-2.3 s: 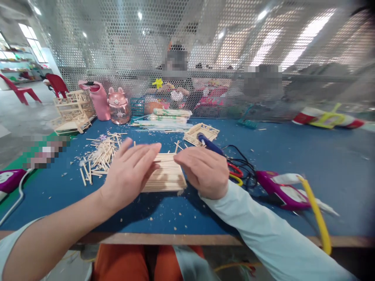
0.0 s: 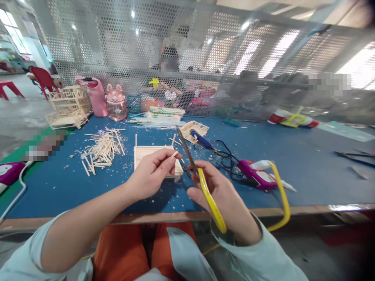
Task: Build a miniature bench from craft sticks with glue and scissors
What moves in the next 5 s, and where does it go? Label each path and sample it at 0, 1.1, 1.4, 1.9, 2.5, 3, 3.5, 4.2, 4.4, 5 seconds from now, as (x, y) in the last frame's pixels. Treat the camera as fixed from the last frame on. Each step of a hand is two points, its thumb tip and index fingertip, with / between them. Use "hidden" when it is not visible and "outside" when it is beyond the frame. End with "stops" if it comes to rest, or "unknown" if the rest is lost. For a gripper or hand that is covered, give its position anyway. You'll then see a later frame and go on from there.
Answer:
long thin wooden stick: (168, 161) hidden hidden hidden hidden hidden hidden hidden hidden (134, 125)
scissors with yellow and red handles: (199, 175) (199, 177) (199, 178) (197, 177) (195, 176) (198, 175) (200, 176) (196, 174) (196, 173) (198, 166)
left hand: (175, 157)/(181, 160) (178, 167)/(186, 173) (177, 168)/(189, 172) (172, 167)/(186, 170) (172, 164)/(180, 168) (166, 167)/(184, 165) (170, 167)/(185, 172) (169, 165)/(174, 176) (173, 164)/(175, 174) (140, 129)/(139, 122)
right hand: (183, 188)/(189, 167) (180, 202)/(186, 162) (181, 207)/(183, 163) (178, 198)/(181, 164) (177, 210)/(179, 164) (178, 210)/(183, 160) (182, 212)/(183, 162) (178, 198)/(182, 162) (177, 184)/(179, 167) (203, 171)/(200, 165)

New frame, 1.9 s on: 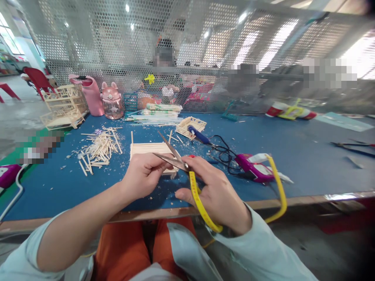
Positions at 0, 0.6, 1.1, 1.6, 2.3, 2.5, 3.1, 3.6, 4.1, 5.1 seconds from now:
long thin wooden stick: hidden hidden hidden hidden hidden hidden (128, 123) (127, 146) (129, 152) (128, 152)
scissors with yellow and red handles: (192, 173) (190, 171) (193, 170) (194, 172) (191, 169) (191, 169) (195, 162) (200, 166) stops
blue hot glue gun: (199, 136) (199, 136) (199, 136) (199, 136) (199, 136) (199, 136) (199, 136) (195, 130) (203, 115) (197, 116)
left hand: (168, 163)/(182, 165) (168, 160)/(176, 165) (162, 163)/(180, 161) (166, 163)/(181, 168) (165, 162)/(170, 172) (169, 160)/(171, 171) (135, 127)/(134, 120) (135, 143)/(133, 141) (137, 148)/(134, 147) (136, 150)/(130, 143)
right hand: (174, 194)/(177, 160) (173, 205)/(176, 160) (174, 206)/(179, 156) (178, 207)/(179, 158) (174, 194)/(178, 158) (174, 180)/(176, 164) (201, 166)/(197, 161) (199, 137)/(196, 133) (203, 122)/(206, 130) (203, 126)/(215, 141)

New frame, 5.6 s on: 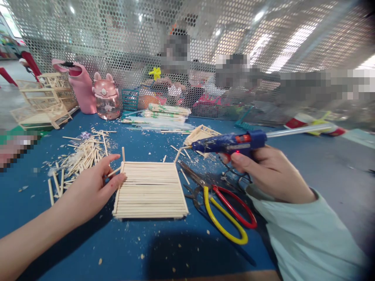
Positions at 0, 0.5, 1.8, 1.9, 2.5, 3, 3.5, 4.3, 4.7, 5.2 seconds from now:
long thin wooden stick: (114, 173) (114, 172) (113, 172) (113, 172) (114, 172) (106, 157) (127, 152) (159, 145) (153, 149) (153, 148)
blue hot glue gun: (233, 144) (235, 143) (148, 133) (149, 133) (152, 132) (227, 114) (204, 137) stops
left hand: (125, 173)/(120, 157) (125, 172)/(120, 157) (122, 172)/(110, 184) (122, 172)/(110, 185) (122, 172)/(110, 184) (103, 160)/(107, 168) (114, 175)/(127, 166) (99, 138)/(111, 126) (101, 149)/(113, 139) (107, 154)/(122, 146)
right hand: (228, 151)/(241, 171) (230, 152)/(239, 167) (155, 142)/(162, 148) (155, 142)/(162, 148) (157, 143)/(161, 147) (221, 123)/(222, 124) (223, 136)/(216, 134) (191, 148)/(191, 152) (181, 148)/(180, 150) (182, 147)/(181, 149)

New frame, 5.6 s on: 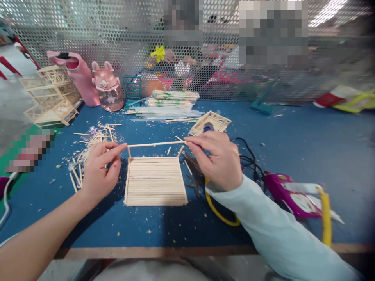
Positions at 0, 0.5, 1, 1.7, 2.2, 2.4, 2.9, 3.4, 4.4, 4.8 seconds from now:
left hand: (117, 156)/(129, 145) (117, 156)/(129, 146) (117, 156)/(129, 146) (117, 157)/(128, 146) (117, 156)/(128, 145) (116, 156)/(128, 146) (116, 156)/(126, 138) (122, 159)/(134, 145) (122, 153)/(125, 143) (126, 149)/(127, 143)
right hand: (189, 142)/(182, 141) (189, 145)/(181, 145) (188, 146)/(185, 148) (188, 146)/(182, 148) (190, 146)/(185, 147) (189, 147)/(183, 148) (192, 147)/(184, 144) (190, 149)/(181, 146) (189, 150)/(183, 143) (185, 151)/(180, 140)

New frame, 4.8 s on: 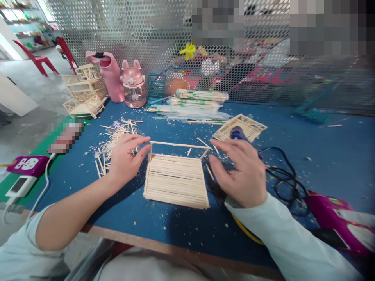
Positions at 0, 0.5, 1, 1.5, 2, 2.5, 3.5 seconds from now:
left hand: (149, 145)/(151, 139) (150, 144)/(151, 141) (141, 147)/(143, 138) (140, 144)/(140, 137) (141, 142)/(138, 135) (138, 147)/(146, 138) (139, 148)/(139, 124)
right hand: (212, 155)/(207, 141) (210, 156)/(204, 145) (219, 156)/(214, 147) (217, 155)/(211, 147) (225, 149)/(216, 139) (226, 155)/(211, 142) (230, 154)/(232, 131)

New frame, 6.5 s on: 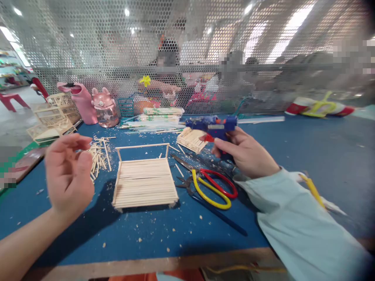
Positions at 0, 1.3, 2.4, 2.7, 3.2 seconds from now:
blue hot glue gun: (214, 126) (212, 140) stops
left hand: (82, 165)/(73, 148) (121, 165)/(127, 145) (123, 167)/(127, 146) stops
right hand: (211, 139)/(212, 137) (214, 148)/(220, 164) (207, 152)/(204, 154) (209, 151)/(208, 156) (209, 150)/(207, 151)

